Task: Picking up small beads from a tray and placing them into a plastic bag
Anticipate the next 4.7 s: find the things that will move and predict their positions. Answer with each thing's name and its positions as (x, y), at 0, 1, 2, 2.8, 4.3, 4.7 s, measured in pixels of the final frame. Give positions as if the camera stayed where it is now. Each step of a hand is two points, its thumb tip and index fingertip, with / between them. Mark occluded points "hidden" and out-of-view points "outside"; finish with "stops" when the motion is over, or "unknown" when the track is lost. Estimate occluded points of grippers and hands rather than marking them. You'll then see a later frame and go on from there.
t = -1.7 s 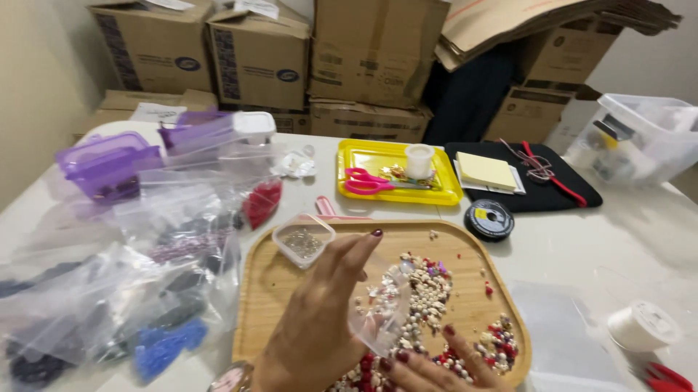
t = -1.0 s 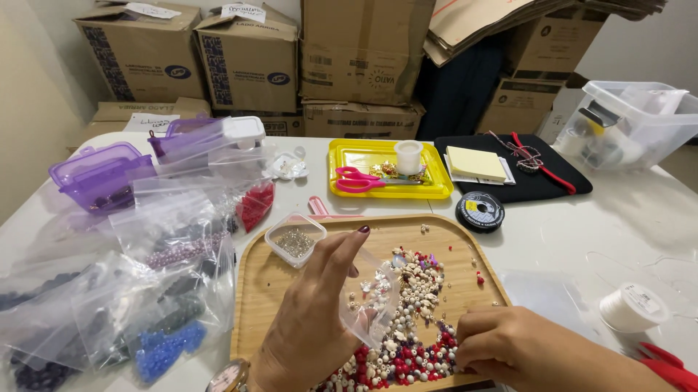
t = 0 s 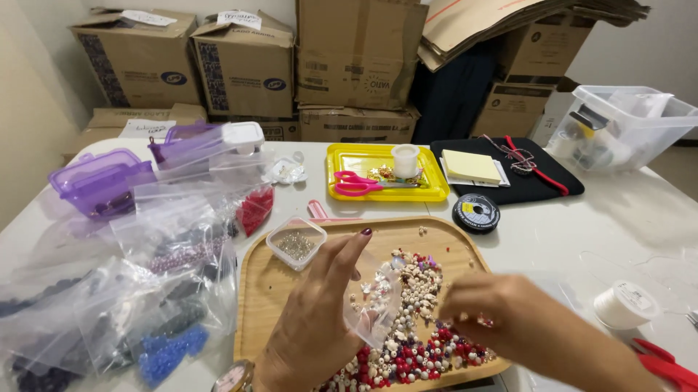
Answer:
left hand: (368, 314)/(364, 231) (371, 315)/(367, 237) (373, 317)/(365, 235) (383, 313)/(372, 235) (354, 322)/(372, 238) (383, 322)/(373, 237)
right hand: (446, 331)/(436, 332) (451, 342)/(435, 347) (468, 326)/(462, 334) (403, 305)/(396, 293) (387, 296)/(387, 293) (490, 304)/(481, 294)

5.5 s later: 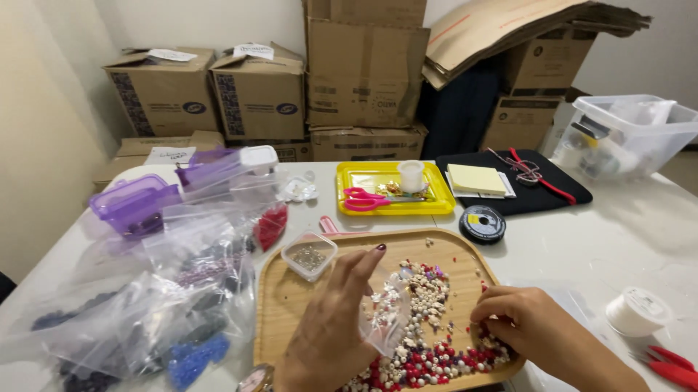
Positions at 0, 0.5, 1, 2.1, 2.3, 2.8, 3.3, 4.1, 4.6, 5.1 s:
small clear plastic bag: (386, 311) (388, 318) (388, 316) (401, 295) (396, 307) (389, 324) (388, 318) (392, 317) stops
left hand: (368, 330)/(379, 247) (377, 331)/(382, 249) (371, 331)/(382, 250) (396, 304)/(402, 279) (395, 284)/(384, 281) (377, 350)/(393, 266) (417, 386)/(378, 250) (415, 373)/(388, 257) (410, 369)/(388, 255) (415, 351)/(384, 262)
right hand: (487, 324)/(473, 329) (391, 295)/(376, 262) (505, 333)/(478, 335) (345, 255)/(346, 256) (358, 251)/(352, 248) (495, 319)/(494, 322) (522, 356)/(515, 357) (461, 325)/(452, 324) (499, 280)/(489, 275) (510, 337)/(506, 340)

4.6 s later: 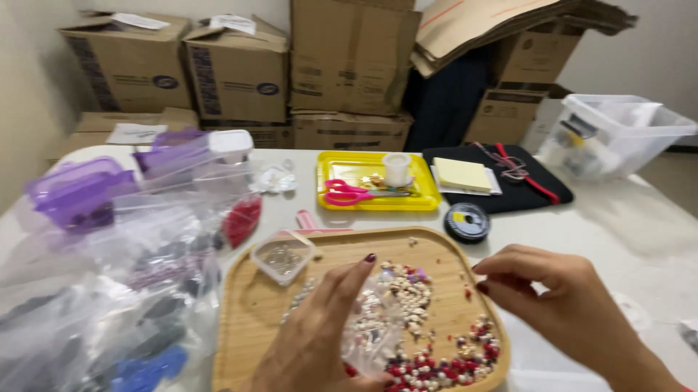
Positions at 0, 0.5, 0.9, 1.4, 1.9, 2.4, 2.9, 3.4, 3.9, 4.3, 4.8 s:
left hand: (387, 379)/(369, 259) (394, 362)/(364, 265) (395, 369)/(367, 266) (396, 368)/(368, 266) (381, 377)/(373, 264) (381, 380)/(377, 270) (378, 372)/(375, 263) (384, 376)/(375, 264) (388, 380)/(378, 262) (383, 375)/(376, 265) (381, 373)/(377, 265)
right hand: (483, 287)/(473, 281) (489, 340)/(484, 343) (485, 356)/(481, 357) (509, 324)/(510, 331) (487, 358)/(479, 365) (403, 324)/(403, 328) (460, 372)/(455, 375) (470, 379)/(465, 385) (445, 326)/(441, 328) (448, 339)/(447, 344) (456, 374)/(452, 381)

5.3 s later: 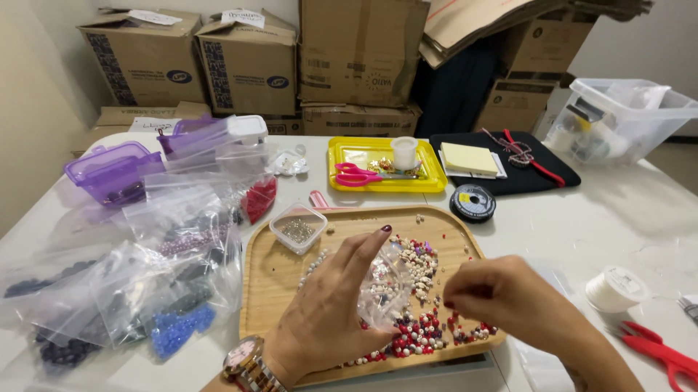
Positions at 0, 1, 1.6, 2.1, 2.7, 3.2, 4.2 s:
small clear plastic bag: (383, 289) (382, 287) (371, 264) (375, 267) (380, 277) stops
left hand: (391, 331)/(385, 226) (393, 331)/(386, 229) (395, 299)/(358, 205) (398, 307)/(365, 209) (399, 317)/(370, 213) (403, 309)/(376, 215) (398, 311)/(378, 217)
right hand: (452, 303)/(449, 307) (492, 309)/(483, 310) (451, 335)/(440, 338) (462, 332)/(453, 335) (426, 348)/(428, 354) (396, 257)/(393, 247) (421, 344)/(424, 349)

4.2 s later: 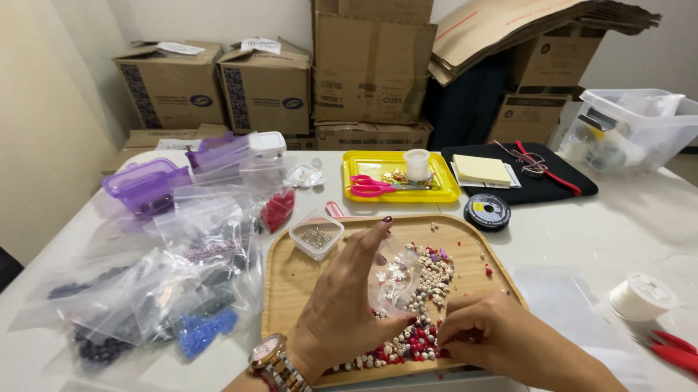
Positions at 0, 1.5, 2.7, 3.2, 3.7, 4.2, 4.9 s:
right hand: (434, 351)/(438, 355) outside outside/(441, 385) (455, 381)/(449, 370) (480, 384)/(463, 374) (454, 378)/(463, 371) (522, 382)/(570, 327)

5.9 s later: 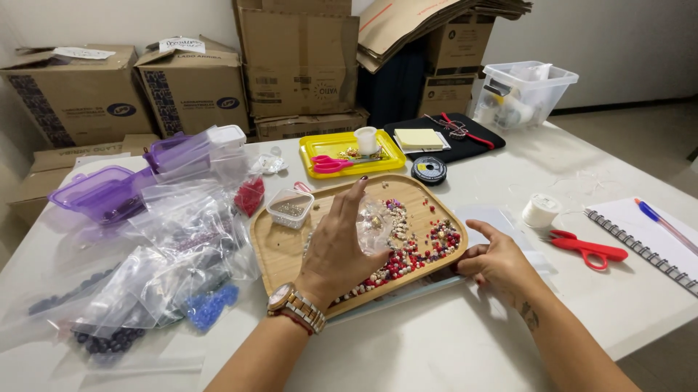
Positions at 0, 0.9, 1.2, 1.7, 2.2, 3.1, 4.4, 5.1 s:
small clear plastic bag: (373, 225) (362, 217) (314, 185) (306, 170) (295, 201) (287, 229) (315, 207) (301, 189)
wooden tray of mixed beads: (358, 241) (360, 237) (369, 231) (380, 234) stops
small clear square tub of metal findings: (290, 208) (290, 208) (290, 208) (290, 208) (290, 208) (392, 159) stops
left hand: (384, 255)/(364, 177) (382, 239)/(348, 169) (348, 199)/(292, 146) (339, 185)/(276, 119) (326, 225)/(255, 156) (320, 258)/(246, 188) (346, 239)/(284, 158) (324, 206)/(272, 147)
right hand: (456, 271)/(469, 228) (433, 218)/(425, 207) (456, 277)/(443, 262) (458, 276)/(454, 277) unknown

